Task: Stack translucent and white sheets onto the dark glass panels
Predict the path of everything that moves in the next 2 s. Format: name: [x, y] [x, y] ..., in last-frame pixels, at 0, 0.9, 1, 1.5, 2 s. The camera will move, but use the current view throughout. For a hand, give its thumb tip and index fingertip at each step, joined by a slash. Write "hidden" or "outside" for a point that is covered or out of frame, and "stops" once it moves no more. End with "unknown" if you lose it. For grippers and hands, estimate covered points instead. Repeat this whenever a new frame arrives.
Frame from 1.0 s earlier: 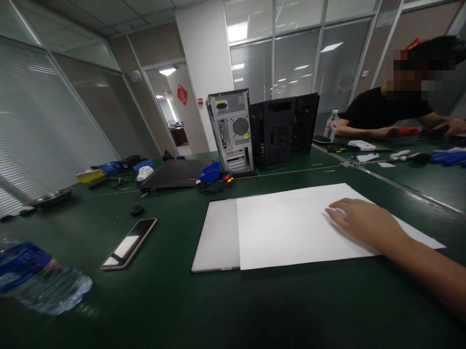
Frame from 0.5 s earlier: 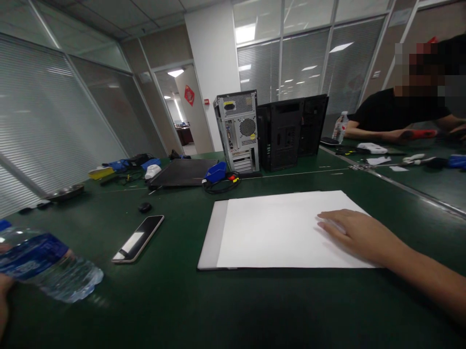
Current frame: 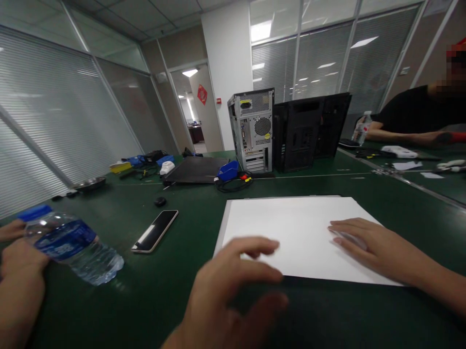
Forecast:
right hand: [342, 245]/[329, 228] [337, 238]/[327, 224] [346, 229]/[341, 217] [358, 222]/[360, 214] [359, 221]/[360, 213]

